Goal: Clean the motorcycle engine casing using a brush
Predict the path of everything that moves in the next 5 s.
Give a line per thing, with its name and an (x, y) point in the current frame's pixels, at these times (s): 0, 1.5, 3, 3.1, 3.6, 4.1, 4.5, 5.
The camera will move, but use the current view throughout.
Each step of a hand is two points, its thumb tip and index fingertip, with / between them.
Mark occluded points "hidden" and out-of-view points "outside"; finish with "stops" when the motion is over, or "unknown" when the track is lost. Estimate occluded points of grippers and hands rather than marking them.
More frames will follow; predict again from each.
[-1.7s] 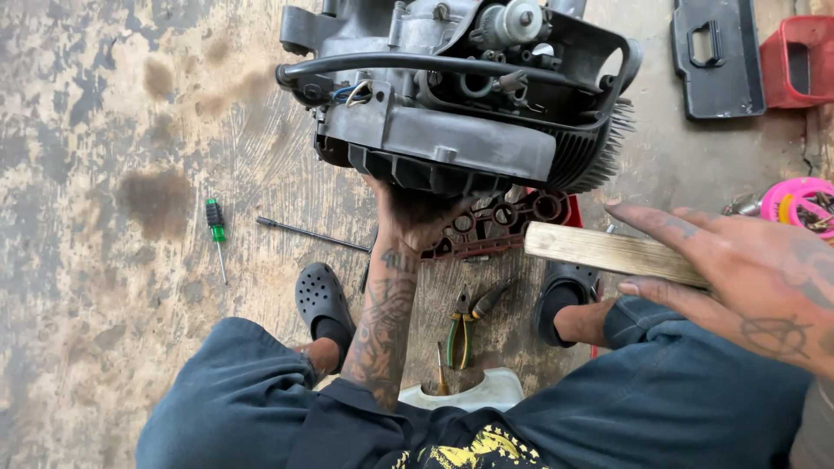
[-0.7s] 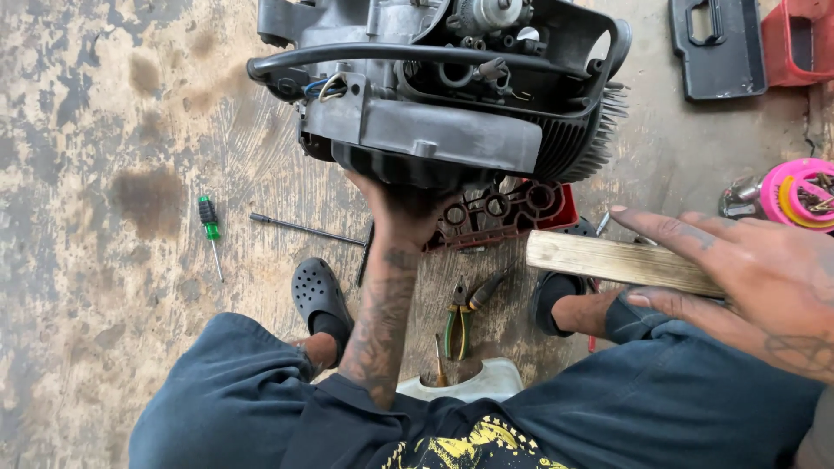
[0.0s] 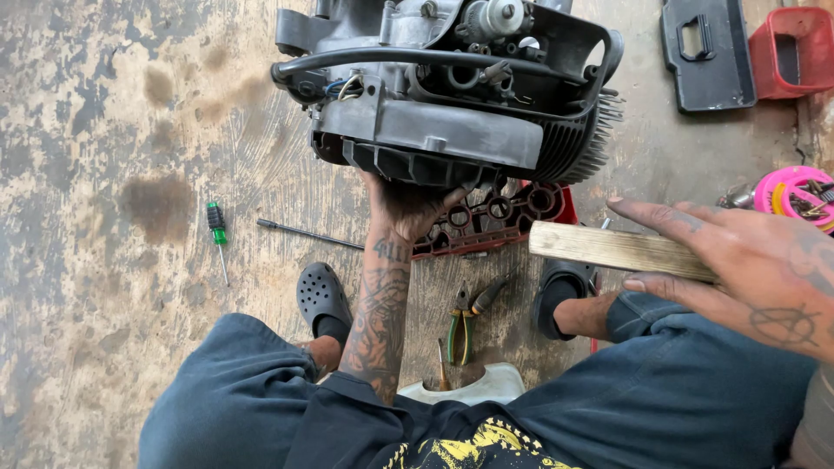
wooden-handled wire brush: (639, 253) (518, 153) (660, 182) (688, 197) (730, 223) (780, 232) (718, 216) (628, 198)
grey motorcycle engine: (446, 89) (434, 77) (446, 87) (442, 85) (445, 96) (445, 96) (438, 92) (420, 96)
left hand: (355, 153)/(421, 139) (371, 160)/(440, 144) (371, 156)/(439, 141) (376, 161)/(422, 143) (542, 294)/(598, 284) (410, 199)/(352, 174) (412, 189)/(357, 166) (438, 179)/(364, 157)
right hand: (644, 288)/(619, 199) (524, 183)/(499, 108) (671, 213)/(659, 144) (697, 228)/(693, 160) (733, 268)/(735, 176) (780, 271)/(795, 191) (722, 263)/(723, 174) (628, 239)/(614, 151)

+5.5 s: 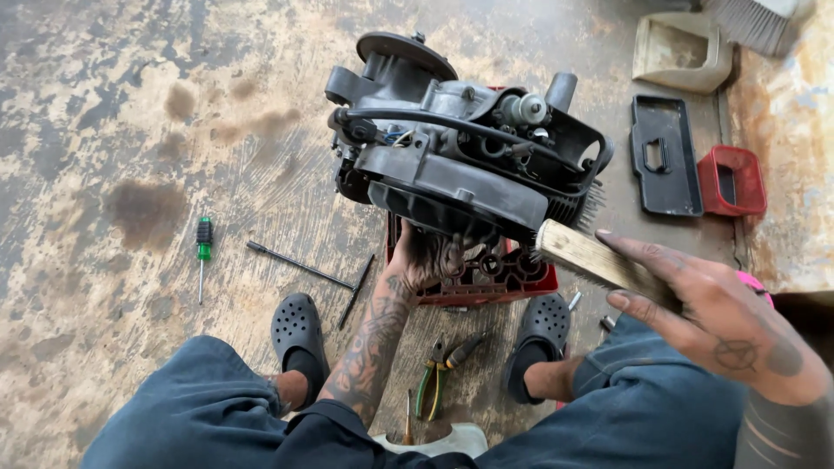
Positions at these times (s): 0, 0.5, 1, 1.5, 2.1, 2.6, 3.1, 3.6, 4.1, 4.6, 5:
wooden-handled wire brush: (619, 270) (650, 280) (619, 262) (562, 216) (568, 226) (481, 184) (622, 269) (634, 275) (587, 252) (598, 207) (609, 162)
grey motorcycle engine: (461, 146) (467, 151) (479, 155) (463, 146) (454, 138) (452, 140) (467, 144) (472, 156) (462, 142) (449, 145) (454, 143)
left hand: (405, 199)/(466, 211) (388, 209)/(432, 208) (466, 264)/(446, 233) (449, 243)/(380, 203) (470, 236)/(394, 202) (463, 233)/(390, 201) (461, 236)/(396, 210) (447, 231)/(398, 216) (448, 227)/(395, 213) (439, 230)/(391, 210) (454, 231)/(388, 210)
right hand: (617, 305)/(608, 237) (649, 310)/(643, 245) (620, 298)/(608, 231) (552, 245)/(541, 173) (569, 241)/(551, 189) (490, 203)/(473, 148) (617, 284)/(604, 234) (625, 277)/(635, 232) (577, 262)/(616, 216) (580, 199)/(619, 143) (604, 140)/(613, 108)

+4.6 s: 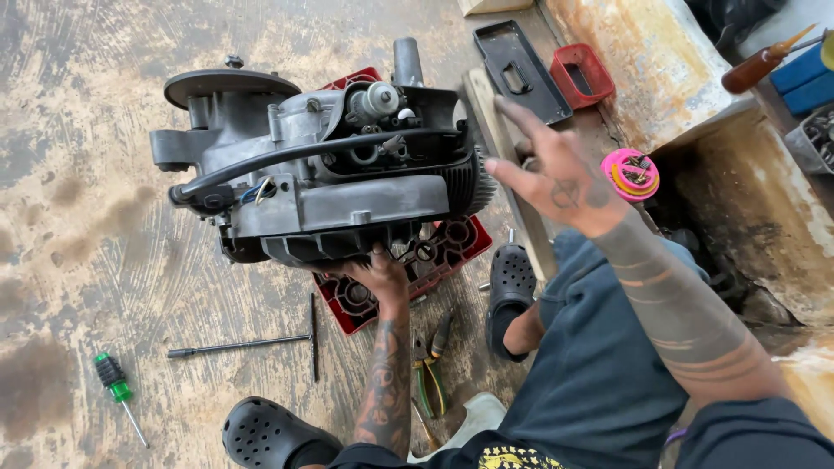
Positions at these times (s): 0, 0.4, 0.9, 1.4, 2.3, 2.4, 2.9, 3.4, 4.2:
wooden-handled wire brush: (507, 163) (496, 115) (520, 196) (492, 121) (539, 173) (519, 159) (504, 130) (525, 157) (548, 220)
left hand: (367, 253)/(307, 255) (383, 247)/(304, 258) (378, 252)/(310, 260) (379, 259)/(326, 251) (383, 248)/(316, 252) (392, 238)/(338, 237) (383, 253)/(310, 265) (378, 248)/(318, 258) (378, 253)/(311, 254)
right hand: (488, 164)/(496, 93) (482, 97)/(473, 59) (513, 195)/(517, 138) (473, 110)/(480, 63) (524, 173)/(522, 119) (498, 153)/(494, 109) (484, 124)/(477, 79) (509, 155)/(505, 106) (533, 204)/(524, 161)

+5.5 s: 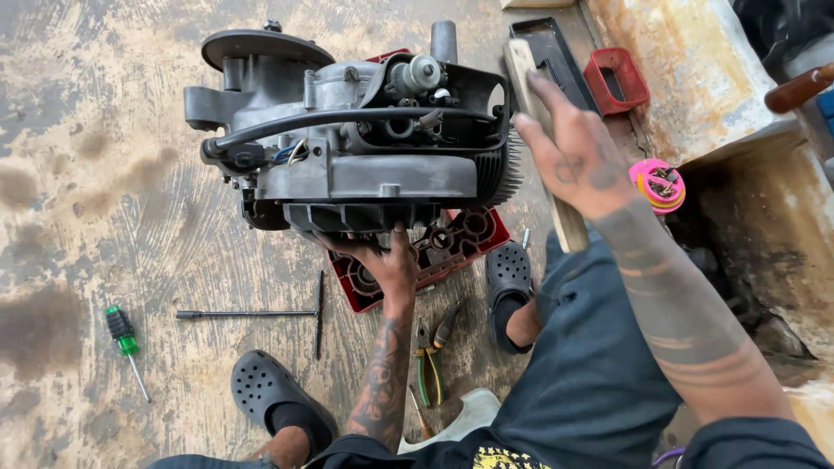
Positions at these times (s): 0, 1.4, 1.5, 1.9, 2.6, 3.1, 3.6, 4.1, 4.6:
wooden-handled wire brush: (543, 137) (554, 95) (552, 101) (567, 92) (519, 94) (467, 80) (537, 133) (470, 91) (512, 129)
left hand: (403, 222)/(319, 229) (392, 234)/(342, 225) (394, 231)/(328, 237) (389, 240)/(348, 241) (403, 237)/(354, 228) (388, 231)/(343, 225) (407, 224)/(325, 230) (404, 229)/(316, 236) (402, 230)/(318, 234)
right hand: (525, 122)/(532, 76) (535, 56)/(515, 47) (534, 57)/(516, 43) (567, 60)/(536, 21) (518, 118)/(493, 51) (471, 107)/(452, 49) (535, 141)/(513, 98) (460, 121)/(445, 60) (508, 157)/(487, 96)

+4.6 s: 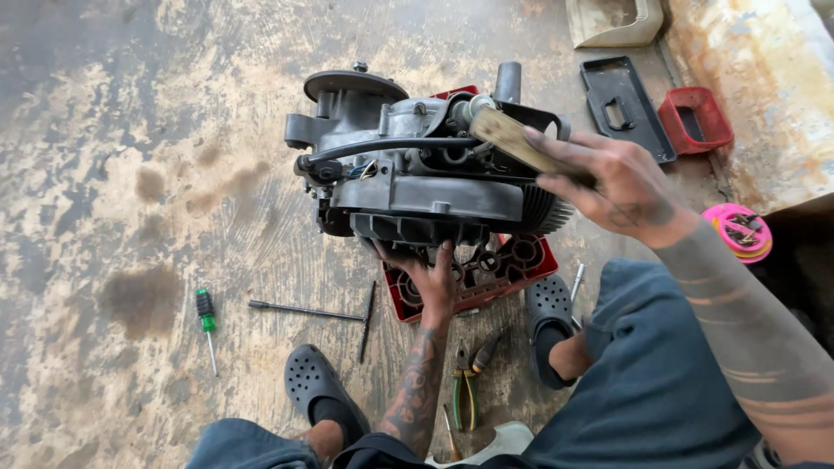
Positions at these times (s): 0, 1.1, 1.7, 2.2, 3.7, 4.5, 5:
wooden-handled wire brush: (547, 156) (609, 141) (500, 124) (620, 141) (520, 114) (521, 118) (553, 161)
right hand: (543, 180)/(527, 129) (601, 168)/(584, 124) (500, 145)/(471, 104) (615, 164)/(610, 102) (516, 111)/(512, 71) (517, 128)/(518, 82) (549, 172)/(543, 122)

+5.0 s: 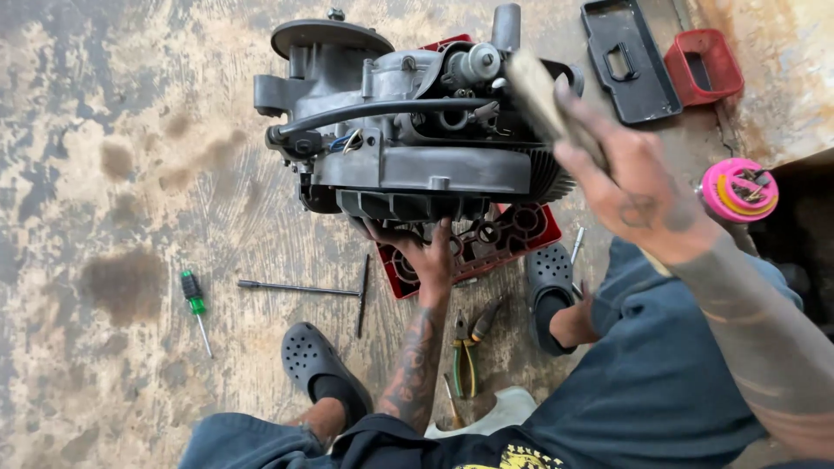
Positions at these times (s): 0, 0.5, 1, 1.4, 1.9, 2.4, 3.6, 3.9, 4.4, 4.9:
wooden-handled wire brush: (571, 137) (531, 59) (599, 159) (523, 64) (589, 163) (499, 38) (570, 121) (646, 143) (631, 180) (791, 222)
left hand: (448, 216)/(367, 216) (448, 220)/(366, 219) (438, 223)/(368, 221) (435, 226)/(365, 227) (430, 223)/(387, 212) (432, 223)/(362, 222) (447, 219)/(368, 214) (443, 218)/(368, 219) (441, 223)/(362, 226) (418, 214)/(350, 225)
right hand: (567, 150)/(560, 89) (526, 81)/(532, 21) (590, 176)/(591, 110) (522, 85)/(524, 23) (587, 180)/(583, 115) (501, 61)/outside (565, 151)/(544, 85) (638, 168)/(631, 100) (622, 220)/(605, 143) (777, 257)/(793, 174)

